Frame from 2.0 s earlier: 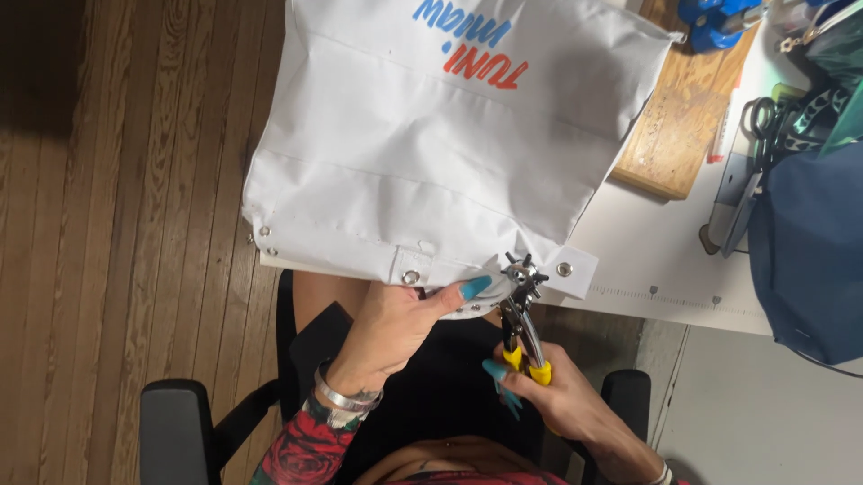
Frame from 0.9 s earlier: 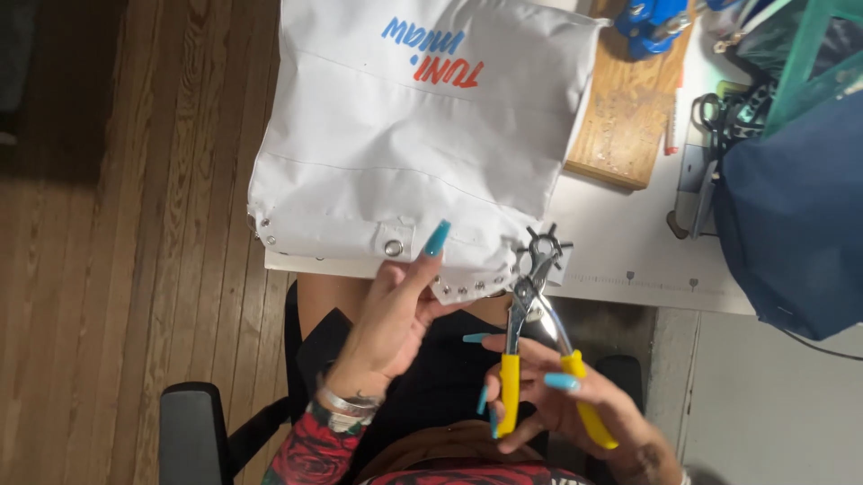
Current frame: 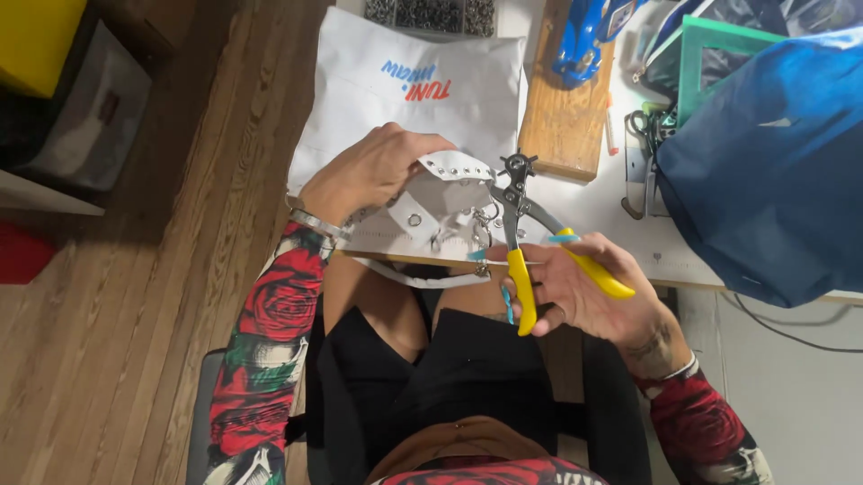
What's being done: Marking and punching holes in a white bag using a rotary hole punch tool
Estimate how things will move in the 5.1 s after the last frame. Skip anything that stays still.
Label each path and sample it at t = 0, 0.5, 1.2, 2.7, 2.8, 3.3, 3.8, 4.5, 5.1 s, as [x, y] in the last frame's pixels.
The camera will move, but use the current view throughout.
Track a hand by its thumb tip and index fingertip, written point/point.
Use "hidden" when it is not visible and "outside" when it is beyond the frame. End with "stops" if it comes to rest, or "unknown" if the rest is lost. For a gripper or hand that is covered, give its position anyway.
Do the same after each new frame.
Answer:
white bag with red and blue logo: [411, 128] [404, 123] [399, 127] [387, 134] [384, 133] [385, 130] [420, 130] [399, 143] [393, 145]
rotary hole punch with yellow handles: [526, 222] [512, 223] [507, 235] [488, 252] [484, 247] [491, 242] [540, 243] [540, 285] [513, 246]
left hand: [432, 156]/[433, 176] [439, 153]/[429, 179] [456, 277]/[439, 222] [426, 207]/[425, 206] [421, 200]/[428, 192] [425, 204]/[439, 217] [498, 204]/[500, 202] [447, 216]/[438, 206] [438, 219]/[429, 204]
right hand: [574, 242]/[494, 258] [554, 252]/[484, 260] [533, 283]/[505, 288] [503, 276]/[486, 281] [498, 267]/[481, 279] [500, 271]/[483, 274] [546, 289]/[531, 264] [557, 317]/[532, 310] [539, 269]/[514, 264]

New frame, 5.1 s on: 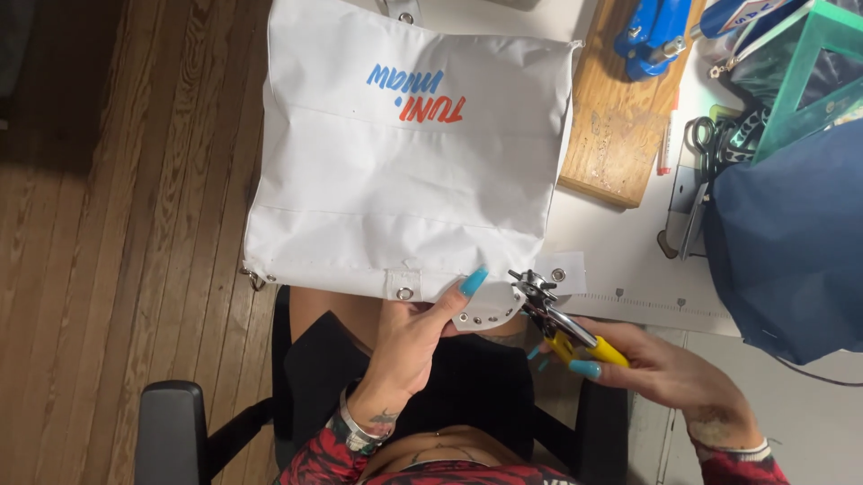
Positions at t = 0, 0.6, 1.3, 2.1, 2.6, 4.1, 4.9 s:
white bag with red and blue logo: [409, 164] [396, 162] [413, 174] [400, 188] [400, 189] [400, 195] [399, 209]
rotary hole punch with yellow handles: [553, 318] [554, 305] [530, 319] [521, 330] [527, 333] [521, 341] [518, 343]
left hand: [465, 289]/[450, 248] [471, 288]/[468, 256] [464, 311]/[477, 286] [459, 320]/[474, 303] [456, 317]/[474, 306] [458, 346]/[434, 365] [452, 341]/[460, 325]
right hand: [589, 370]/[548, 336] [600, 352]/[561, 309] [563, 357]/[528, 321] [525, 369]/[512, 349] [536, 378]/[527, 369] [508, 393]/[511, 388] [510, 386]/[506, 379]

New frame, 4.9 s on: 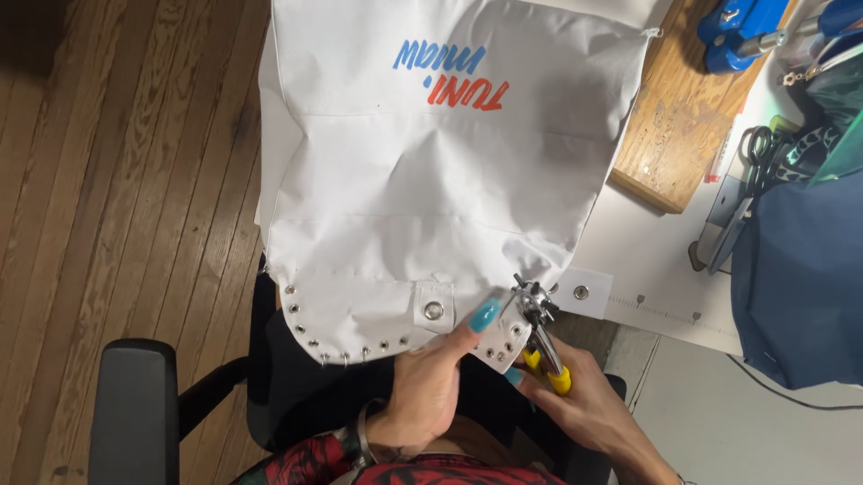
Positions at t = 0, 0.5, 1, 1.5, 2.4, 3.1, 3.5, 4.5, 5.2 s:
rotary hole punch with yellow handles: [541, 337] [540, 341] [550, 350] [549, 347] [528, 324] [533, 325] stops
left hand: [478, 329]/[487, 312] [480, 335]/[482, 318] [476, 348]/[488, 330] [476, 340]/[483, 310] [457, 323]/[460, 309] [456, 322]/[466, 303] [452, 317]/[469, 298] [473, 323]/[479, 305] [474, 320]/[470, 313]
right hand: [527, 381]/[522, 373] [525, 380]/[508, 372] [529, 395]/[510, 362] [556, 394]/[522, 372] [533, 367]/[526, 376] [538, 367]/[523, 363] [539, 370]/[516, 361] [538, 370]/[520, 364] [536, 379]/[533, 364]

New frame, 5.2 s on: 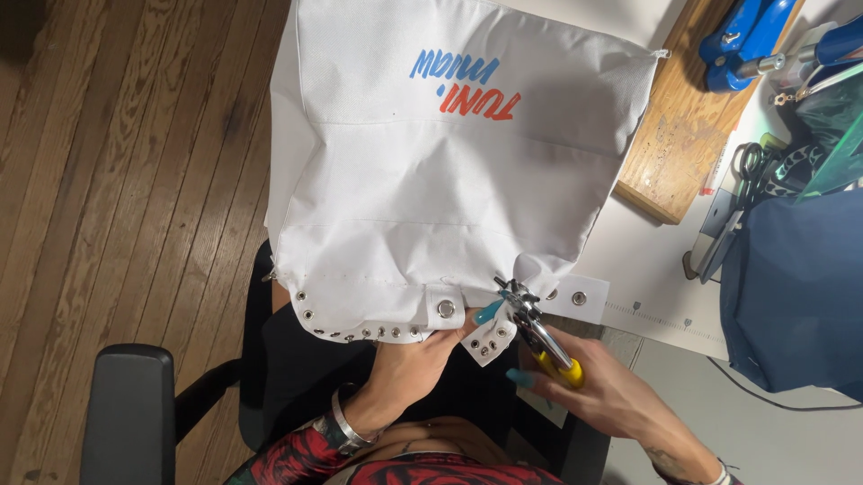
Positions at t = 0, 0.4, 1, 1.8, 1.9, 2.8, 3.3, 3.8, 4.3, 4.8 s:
white bag with red and blue logo: [448, 170] [449, 170] [435, 170] [421, 173] [426, 175] [450, 163] [599, 120] [530, 143] [509, 149] [498, 147]
rotary hole punch with yellow handles: [535, 330] [531, 330] [536, 343] [538, 344] [537, 346] [537, 322] [579, 301] [518, 306] [515, 303] [511, 301]
left hand: [476, 321]/[471, 314] [472, 333]/[472, 352] [463, 322]/[391, 270] [444, 311]/[402, 265] [446, 319]/[427, 277] [459, 311]/[445, 267] [539, 265]/[550, 252] [500, 262]/[484, 218] [463, 280]/[463, 249] [438, 282]/[452, 265]
right hand: [533, 379]/[531, 364] [519, 382]/[536, 375] [556, 413]/[514, 351] [550, 399]/[511, 365] [551, 400]/[516, 360] [513, 365]/[514, 367] [546, 350]/[529, 350] [502, 351]/[502, 349] [505, 351]/[488, 324] [508, 350]/[494, 326]

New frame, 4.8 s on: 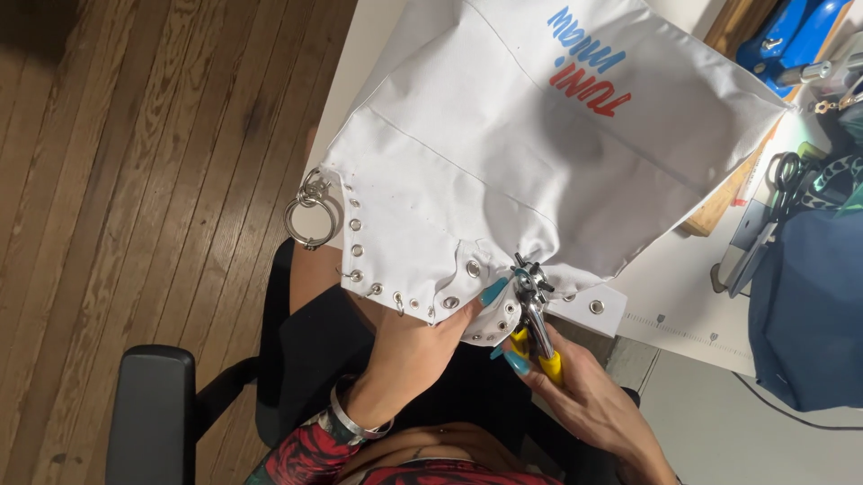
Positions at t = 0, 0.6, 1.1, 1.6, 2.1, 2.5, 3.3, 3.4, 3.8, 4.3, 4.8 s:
left hand: [461, 299]/[477, 282] [468, 310]/[482, 291] [458, 309]/[474, 291] [456, 316]/[475, 298] [458, 312]/[473, 297] [465, 311]/[473, 293] [465, 312]/[467, 299] [465, 311]/[467, 300] [463, 315]/[476, 298] stops
right hand: [530, 368]/[515, 342] [527, 375]/[509, 347] [522, 377]/[499, 369] [523, 376]/[500, 371] [526, 378]/[511, 358] [524, 377]/[507, 344] [516, 375]/[502, 360] [518, 373]/[503, 358] [516, 373]/[509, 370] [523, 376]/[509, 345] [511, 369]/[500, 336]

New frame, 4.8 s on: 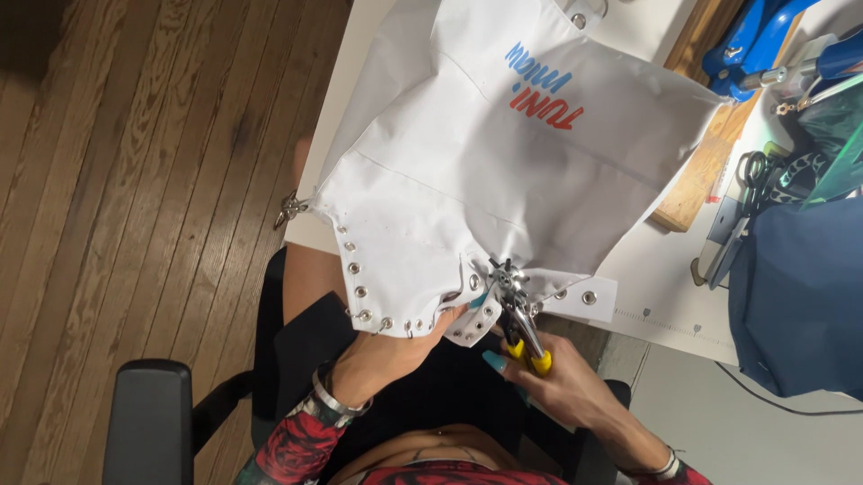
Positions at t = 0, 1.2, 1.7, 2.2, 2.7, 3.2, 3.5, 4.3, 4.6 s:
white bag with red and blue logo: [499, 172] [487, 159] [469, 155] [508, 140] hidden [557, 6] [491, 124] [462, 143] [448, 154]
rotary hole punch with yellow handles: [516, 314] [697, 192] [681, 165] outside outside [810, 434] [649, 408] [512, 396] [497, 374]
left hand: [461, 307]/[471, 289] [467, 298]/[459, 268] [291, 318]/[330, 283] [412, 223]/[383, 179] unknown
right hand: [504, 364]/[493, 333] [666, 252]/[623, 176] [671, 225]/[609, 165] [844, 355]/[763, 255] outside/[826, 400] outside/[716, 406] [661, 477]/[601, 432] [517, 452]/[507, 434] [502, 436]/[477, 387]

